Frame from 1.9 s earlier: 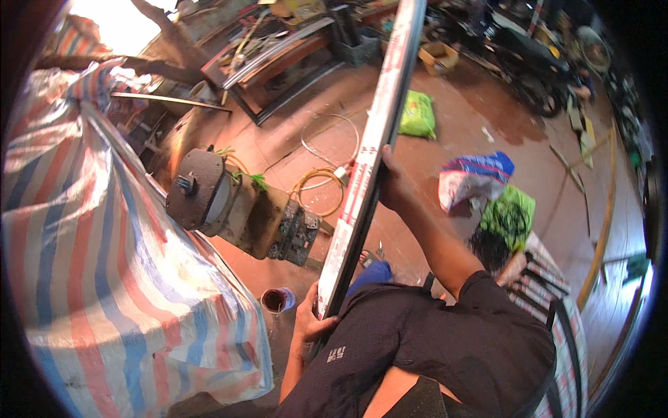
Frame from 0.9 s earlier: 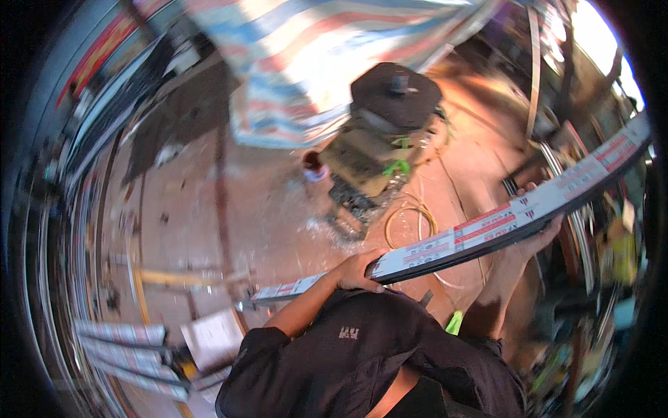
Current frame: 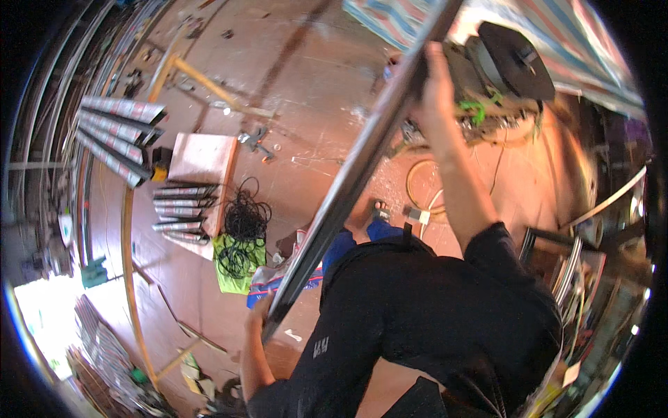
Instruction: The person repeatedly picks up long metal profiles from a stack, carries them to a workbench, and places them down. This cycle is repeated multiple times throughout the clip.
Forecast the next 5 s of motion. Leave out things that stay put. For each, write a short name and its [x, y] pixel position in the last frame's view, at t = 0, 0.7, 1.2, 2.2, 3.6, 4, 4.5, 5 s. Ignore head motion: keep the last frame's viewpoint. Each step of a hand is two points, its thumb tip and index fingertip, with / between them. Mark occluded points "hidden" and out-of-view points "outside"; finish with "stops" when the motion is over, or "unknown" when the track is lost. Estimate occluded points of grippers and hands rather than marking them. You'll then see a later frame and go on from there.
long black aluminium profile with white printed film: [360, 167] [347, 255] [340, 239] [333, 237] [342, 230] [348, 225] [330, 236] [325, 242]
left hand: [270, 290]/[275, 296] [280, 334]/[288, 346] [265, 306]/[270, 325] [265, 288]/[265, 302] [289, 297]/[290, 283] [293, 293]/[290, 283] [303, 295]/[301, 281] [305, 287]/[301, 278]
right hand: [437, 46]/[409, 55] [396, 142]/[403, 143] [406, 127]/[413, 134] [418, 124]/[417, 130] [411, 136]/[410, 141] [414, 133]/[413, 139] [427, 130]/[420, 140] [427, 130]/[425, 135]

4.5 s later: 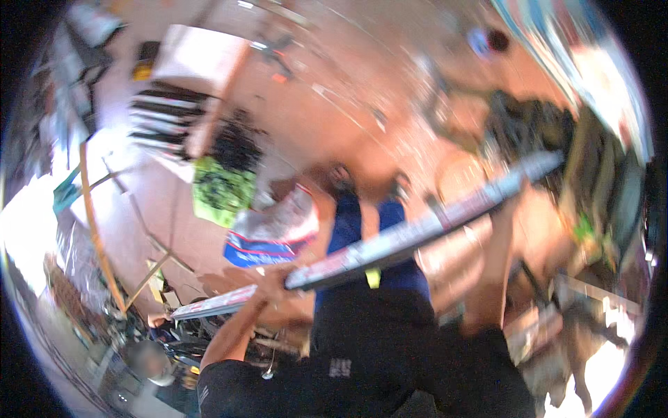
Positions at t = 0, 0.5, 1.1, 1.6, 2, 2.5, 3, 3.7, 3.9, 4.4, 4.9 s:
long black aluminium profile with white printed film: [360, 258] [353, 263] [355, 257] [367, 248] [376, 248] [381, 247] [384, 240] [271, 282] [314, 138] stops
left hand: [302, 298]/[300, 274] [307, 295]/[302, 272] [310, 290]/[301, 270] [275, 298]/[272, 271] [279, 298]/[275, 271] [287, 297]/[283, 271] [297, 289]/[290, 262] [320, 275]/[297, 253] [319, 309]/[308, 290] [329, 343]/[337, 340] [278, 340]/[283, 333]
right hand: [525, 173]/[511, 177] [526, 177]/[515, 169] [524, 176]/[512, 168] [495, 178]/[484, 177] [502, 183]/[492, 182] [511, 174]/[502, 174] [522, 171]/[512, 167] [509, 153]/[498, 143] [432, 190]/[431, 183] [285, 257]/[297, 254] [229, 293]/[237, 292]

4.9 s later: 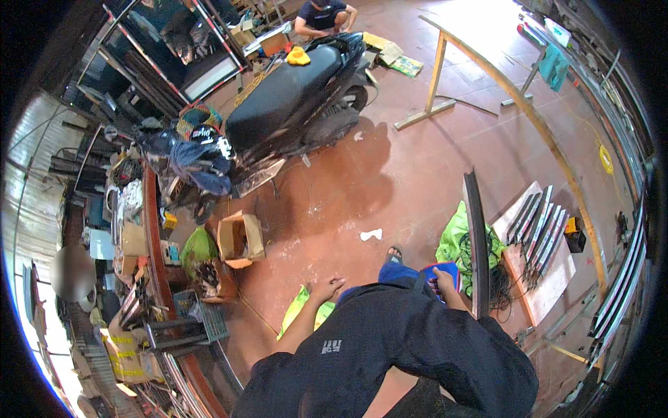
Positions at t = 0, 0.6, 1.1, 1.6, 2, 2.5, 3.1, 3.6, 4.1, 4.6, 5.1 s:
long black aluminium profile with white printed film: [480, 277] [480, 277] [480, 277] [480, 277] [455, 397] [446, 409] [447, 409] [447, 404] [448, 399] [447, 413] [449, 417]
left hand: [342, 281]/[340, 281] [332, 222]/[327, 225] [423, 231]/[423, 243] [446, 268]/[444, 276] [457, 273]/[456, 278] [469, 280]/[470, 279] [475, 282]/[474, 280] [470, 275]/[468, 281] [463, 273]/[464, 283] [475, 266]/[471, 269] [483, 271]/[476, 272]
right hand: [435, 268]/[430, 277] [432, 319]/[425, 319] [390, 408]/[385, 404] outside outside outside outside outside outside outside outside

